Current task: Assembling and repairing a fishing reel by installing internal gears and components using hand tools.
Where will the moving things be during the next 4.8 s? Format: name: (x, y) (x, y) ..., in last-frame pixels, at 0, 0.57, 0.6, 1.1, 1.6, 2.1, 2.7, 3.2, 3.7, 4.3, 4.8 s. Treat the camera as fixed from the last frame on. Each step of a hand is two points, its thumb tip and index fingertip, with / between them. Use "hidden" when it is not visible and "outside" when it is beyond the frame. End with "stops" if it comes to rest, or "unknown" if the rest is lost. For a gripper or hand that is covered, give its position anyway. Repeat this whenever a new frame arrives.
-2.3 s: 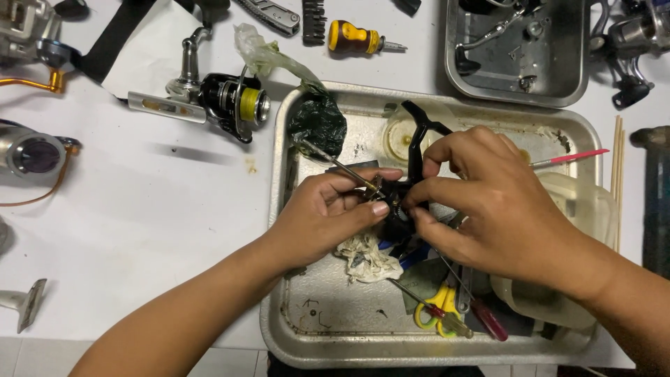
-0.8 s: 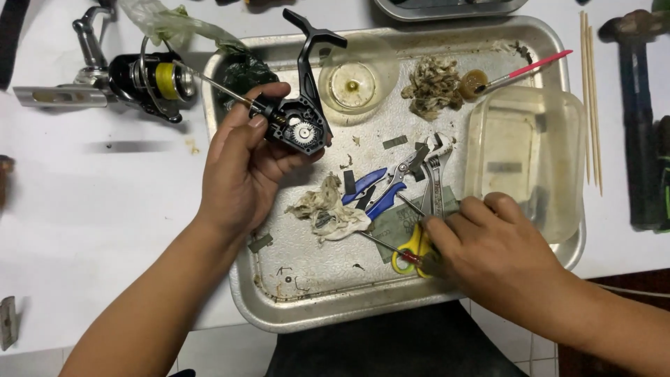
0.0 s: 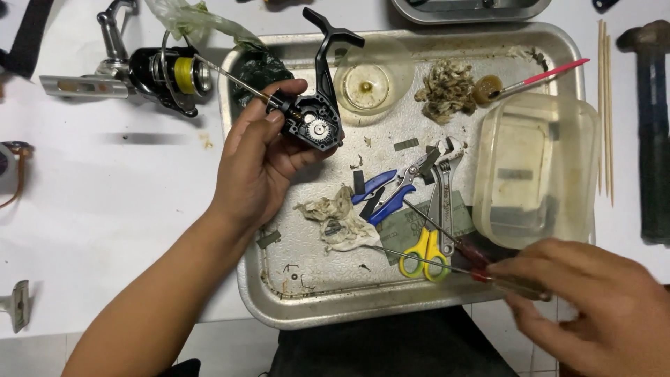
black fishing reel body: (312, 118) (322, 130) (324, 129) (328, 130) (330, 132) (328, 130) (329, 129) (328, 129) (332, 126) stops
long screwdriver with clear and red handle: (468, 272) (555, 111) (548, 102) (458, 68) (460, 74) (430, 79) (449, 68) (450, 62) (418, 116) (423, 123) (407, 74)
left hand: (280, 116)/(300, 88) (296, 119)/(316, 105) (299, 120)/(320, 107) (341, 161)/(331, 110) (342, 162)/(332, 110) (342, 160)/(331, 109) (341, 163)/(331, 111) (338, 163)/(330, 109) (346, 160)/(335, 110) stops
right hand: (509, 297)/(488, 269) outside/(593, 75) (669, 79)/(582, 65) (562, 37)/(533, 7) (564, 44)/(534, 13) (528, 62)/(487, 49) (562, 36)/outside (565, 20)/outside (482, 114)/(442, 92) (485, 136)/(455, 105) (478, 100)/(455, 36)

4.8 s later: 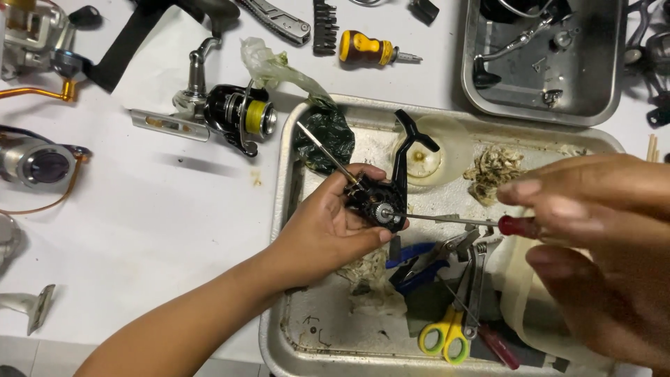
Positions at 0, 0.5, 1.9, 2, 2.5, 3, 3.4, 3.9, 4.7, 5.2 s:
black fishing reel body: (381, 202) (374, 196) (382, 218) (382, 214) (385, 222) (386, 221) (382, 217) (381, 213) (383, 221) (390, 227)
long screwdriver with clear and red handle: (498, 224) (523, 235) (541, 255) (539, 257) (536, 271) (541, 285) (535, 266) (535, 264) (507, 269) (504, 273)
left hand: (389, 240)/(386, 184) (388, 229)/(379, 178) (398, 252)/(395, 204) (398, 249)/(393, 204) (398, 254)/(395, 213) (401, 255)/(394, 213) (396, 250)/(389, 208) (395, 249)/(390, 206) (399, 253)/(396, 211) (402, 259)/(402, 220)
right hand: (553, 247)/(553, 201) (566, 287)/(557, 236) (566, 283)/(569, 248) (558, 283)/(564, 249) (556, 306)/(547, 265) (602, 328)/(544, 290) (556, 297)/(550, 251) (549, 291)/(551, 247) (531, 272)/(495, 269) (518, 275)/(494, 279)

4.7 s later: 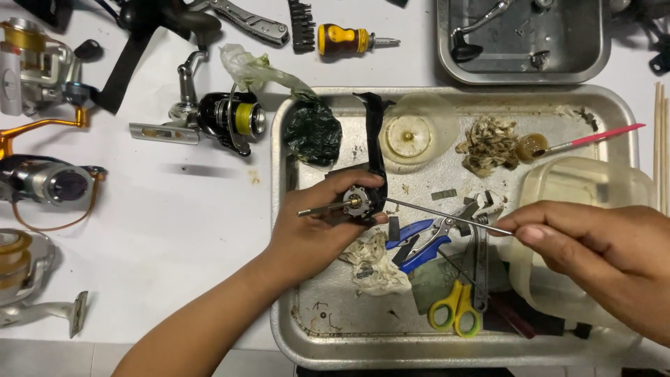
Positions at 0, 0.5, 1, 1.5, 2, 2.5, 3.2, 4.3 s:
black fishing reel body: (367, 194) (375, 199) (380, 209) (380, 212) (381, 211) (376, 204) (345, 192) (340, 193)
long screwdriver with clear and red handle: (505, 231) (503, 235) (499, 250) (488, 250) (486, 249) (487, 246) (449, 241) (428, 241)
left hand: (386, 222)/(380, 182) (391, 228)/(386, 190) (392, 240)/(390, 202) (394, 242)/(392, 206) (395, 237)/(393, 206) (394, 235)/(390, 196) (335, 212)/(344, 189) (340, 215)/(331, 214)
right hand: (528, 231)/(494, 233) (516, 236)/(494, 244) (509, 250)/(478, 254) (505, 254)/(471, 251) (530, 297)/(472, 240) (513, 268)/(469, 236) (476, 282)/(421, 236) (471, 290)/(403, 232)

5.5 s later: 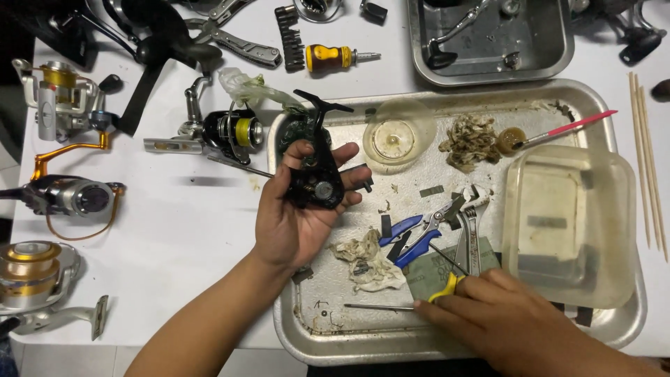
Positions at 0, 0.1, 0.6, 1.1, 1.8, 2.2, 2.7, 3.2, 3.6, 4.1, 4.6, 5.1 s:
black fishing reel body: (315, 183) (315, 182) (317, 181) (316, 184) (320, 184) (320, 185) (292, 173) (290, 169) (296, 162) (293, 167) (285, 174) (285, 179)
left hand: (288, 168)/(311, 152) (289, 165)/(314, 151) (290, 166)/(316, 150) (287, 167)/(311, 154) (297, 170)/(311, 159) (297, 169)/(309, 157) (261, 161)/(279, 149) (258, 157)/(273, 148) (256, 152)/(277, 139) (251, 155)/(274, 145) (248, 162)/(269, 152) (254, 166)/(271, 156)
right hand: (474, 333)/(414, 303) (455, 320)/(413, 305) (480, 244)/(471, 226) (349, 200)/(355, 195) (344, 207)/(337, 193) (344, 209)/(330, 197) (394, 201)/(389, 192) (407, 174)/(402, 157) (513, 156)/(507, 142) (499, 187)/(496, 179) (410, 282)/(384, 269) (357, 273)/(355, 266)

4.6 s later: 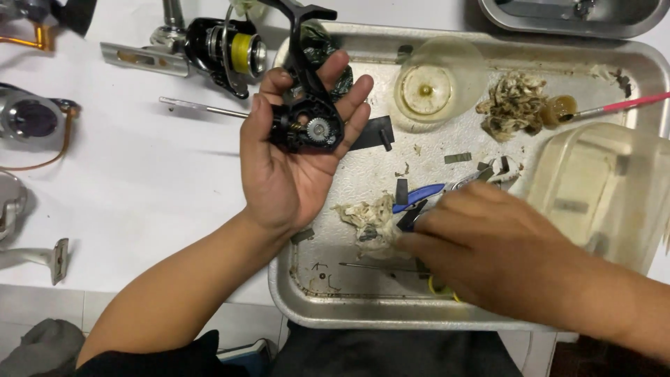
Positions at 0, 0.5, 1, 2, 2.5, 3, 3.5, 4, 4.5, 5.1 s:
black fishing reel body: (309, 121) (309, 129) (311, 130) (311, 129) (310, 131) (311, 130) (312, 130) (314, 131) (427, 155) (439, 161)
small gray metal reel part: (368, 234) hidden hidden hidden hidden hidden hidden (399, 221) (494, 151) (464, 180)
left hand: (261, 99)/(290, 89) (270, 107)/(293, 95) (270, 108)/(296, 93) (271, 110)/(298, 92) (272, 109)/(297, 93) (270, 109)/(299, 93) (270, 109)/(299, 93) (274, 105)/(303, 94) (403, 114)/(418, 110) (422, 121)/(441, 118)
right hand: (428, 258)/(401, 241) (371, 242)/(370, 235) (378, 242)/(384, 240) (375, 230)/(380, 236) (386, 244)/(382, 234) (390, 246)/(389, 236) (383, 241)/(397, 235) (411, 224)/(390, 220) (513, 151)/(502, 135) (474, 200)/(470, 183)

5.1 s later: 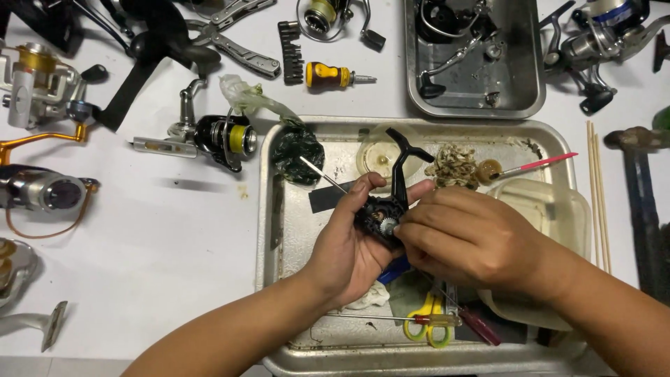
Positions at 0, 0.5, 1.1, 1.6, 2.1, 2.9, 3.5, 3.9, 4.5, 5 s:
black fishing reel body: (384, 217) (380, 220) (381, 222) (379, 221) (377, 219) (374, 215) (370, 212) (377, 221) stops
small gray metal reel part: (397, 228) (390, 234) (386, 236) (382, 236) (381, 231) hidden hidden hidden hidden hidden
left hand: (368, 188)/(382, 185) (365, 189)/(381, 187) (364, 191)/(379, 189) (364, 200)/(372, 192) (362, 201)/(371, 194) (364, 197)/(369, 185) (359, 193)/(367, 180) (370, 199)/(374, 188) (374, 204)/(377, 191) (366, 198)/(371, 187)
right hand: (403, 242)/(402, 230) (402, 247)/(396, 232) (397, 246)/(388, 231) (391, 245)/(388, 227) (392, 241)/(387, 229) (384, 234)/(401, 232) (382, 232)/(404, 227) (392, 242)/(402, 232) (387, 247)/(405, 239) (391, 240)/(407, 236)

